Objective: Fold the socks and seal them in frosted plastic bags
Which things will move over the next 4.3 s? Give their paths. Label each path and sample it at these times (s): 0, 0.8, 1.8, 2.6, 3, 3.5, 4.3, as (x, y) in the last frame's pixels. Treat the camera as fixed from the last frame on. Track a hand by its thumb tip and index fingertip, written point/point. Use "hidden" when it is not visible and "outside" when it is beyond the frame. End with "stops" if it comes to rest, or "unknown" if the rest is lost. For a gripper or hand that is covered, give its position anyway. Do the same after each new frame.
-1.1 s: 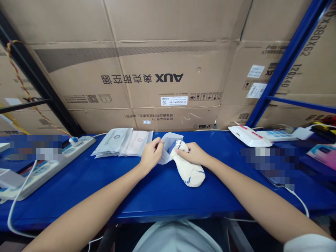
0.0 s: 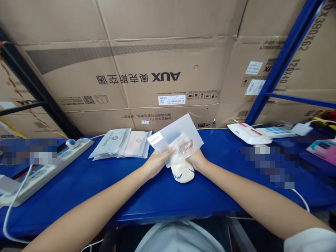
cream socks with blue trim: (182, 162) (180, 149) (176, 146) (168, 149) (172, 147) (176, 158) (176, 158)
frosted zip bag with white label: (176, 140) (172, 145) (170, 142) (168, 146) (171, 146) (175, 154) (177, 153)
left hand: (177, 148)/(176, 139) (166, 143)/(172, 146) (176, 148)/(174, 157) (186, 167)/(184, 170) (157, 133)/(169, 140) (172, 147)/(172, 144) (174, 144)/(175, 139)
right hand: (175, 146)/(175, 141) (178, 143)/(175, 148) (181, 141)/(179, 142) (173, 152)/(173, 151) (177, 157)/(175, 152) (174, 156)/(171, 149) (174, 149)/(172, 149)

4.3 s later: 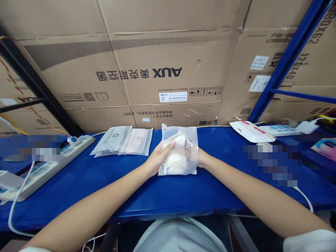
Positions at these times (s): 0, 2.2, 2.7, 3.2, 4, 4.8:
cream socks with blue trim: (177, 155) (175, 155) (178, 156) (181, 157) (179, 149) hidden
frosted zip bag with white label: (178, 150) (175, 153) (180, 156) (183, 157) (181, 148) (179, 148)
left hand: (175, 142)/(176, 136) (172, 143)/(172, 137) (185, 164)/(186, 147) (186, 167)/(188, 148) (176, 159)/(183, 143) (174, 147)/(179, 154)
right hand: (175, 147)/(173, 147) (180, 151)/(173, 152) (172, 167)/(164, 158) unknown

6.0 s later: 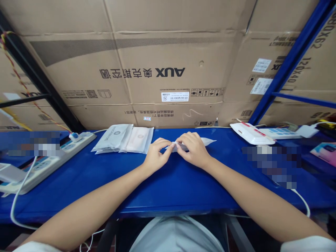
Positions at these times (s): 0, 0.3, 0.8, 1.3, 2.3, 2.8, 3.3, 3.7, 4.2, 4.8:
cream socks with blue trim: hidden hidden (168, 136) (169, 140) (175, 142) (172, 147) (174, 140) (181, 142) (189, 139) (190, 132)
frosted zip bag with white label: (189, 145) (182, 143) (166, 136) (168, 139) (176, 144) (174, 148) (176, 141) (183, 141) (191, 139) (191, 133)
frosted ROCKBROS zip bag: (114, 137) (114, 137) (114, 137) (114, 137) (114, 137) (114, 137) (141, 142) (163, 146) (154, 142) (155, 145)
black socks: (114, 137) (114, 137) (114, 137) (114, 137) (114, 137) (113, 137) (140, 142) (162, 146) (153, 142) (154, 146)
ROCKBROS bag of pink socks: (139, 139) (139, 139) (139, 139) (139, 139) (139, 139) (139, 139) (169, 150) (190, 157) (195, 153) (195, 153)
frosted bag of dark grey socks: (108, 150) (108, 150) (108, 150) (108, 150) (108, 150) (108, 150) (130, 155) (158, 162) (150, 156) (145, 140)
left hand: (175, 146)/(176, 148) (172, 142)/(174, 144) (146, 125)/(147, 126) (155, 128)/(156, 130) (180, 157)/(186, 152) (120, 128)/(113, 129) unknown
right hand: (178, 145)/(178, 145) (179, 142)/(179, 143) (196, 129)/(195, 131) (188, 132)/(187, 133) (178, 142)/(176, 143) (180, 144)/(177, 142) (182, 137)/(180, 136) (186, 137)/(191, 141) (194, 136)/(196, 134) (178, 136)/(182, 125)

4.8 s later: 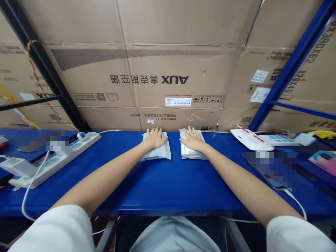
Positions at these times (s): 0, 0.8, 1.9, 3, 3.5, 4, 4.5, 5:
frosted ROCKBROS zip bag: (157, 147) (179, 179) (183, 167) (181, 149) (171, 138) (164, 147) (143, 144) (123, 145)
black socks: (156, 148) (177, 180) (181, 168) (180, 150) (205, 122) (217, 145) (218, 142) (225, 142)
left hand: (167, 135)/(162, 130) (179, 142)/(175, 150) (171, 138)/(171, 144) (174, 137)/(173, 141) (160, 132)/(162, 133) (156, 142)/(158, 136) (146, 135)/(147, 128) (142, 136)/(133, 133)
right hand: (180, 139)/(184, 129) (178, 141)/(180, 147) (182, 151)/(181, 151) (180, 143)/(179, 137) (215, 116)/(213, 114) (212, 136)/(218, 130) (211, 141)/(212, 132) (191, 142)/(197, 142)

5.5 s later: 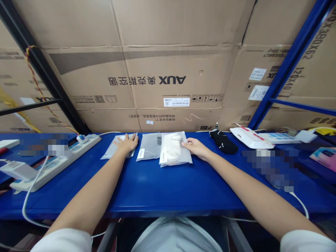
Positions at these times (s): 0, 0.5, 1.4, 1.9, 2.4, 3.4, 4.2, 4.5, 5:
cream socks with blue trim: (173, 148) (173, 167) (166, 157) (169, 162) (176, 171) (177, 151) (203, 148) (208, 148) (208, 140)
frosted zip bag with white label: (175, 148) (175, 165) (168, 156) (171, 161) (178, 171) (179, 150) (174, 141) (171, 144) (177, 155)
left hand: (139, 137)/(135, 134) (168, 136)/(168, 139) (159, 132)/(158, 137) (165, 135)/(162, 140) (171, 142)/(166, 148) (168, 134)/(168, 141) (163, 132)/(161, 134) (158, 129)/(160, 131) (167, 149)/(166, 137)
right hand: (179, 144)/(185, 145) (178, 150)/(179, 150) (184, 153)/(190, 155) (180, 151)/(180, 149) (177, 155)/(176, 154) (180, 141)/(179, 139) unknown

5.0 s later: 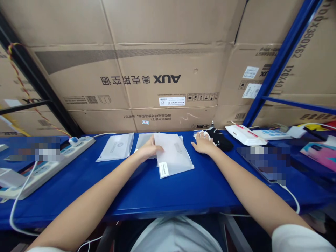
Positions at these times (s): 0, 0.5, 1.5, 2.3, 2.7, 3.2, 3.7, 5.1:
frosted zip bag with white label: (173, 155) (119, 141) (114, 146) stops
ROCKBROS bag of pink socks: (175, 156) (173, 151) (171, 151) (176, 176) (161, 150) (169, 155) (175, 161) (167, 143)
left hand: (163, 149)/(162, 136) (116, 137)/(107, 127) (144, 130)/(145, 128) (175, 148)/(170, 154) (154, 132)/(150, 137) (158, 137)/(154, 141) (167, 141)/(162, 147) (163, 135)/(164, 137)
right hand: (192, 143)/(197, 133) (179, 146)/(183, 148) (180, 147)/(177, 142) (173, 144)/(179, 150) (175, 144)/(182, 149) (175, 147)/(174, 146) (175, 148)/(175, 147) (182, 134)/(181, 133)

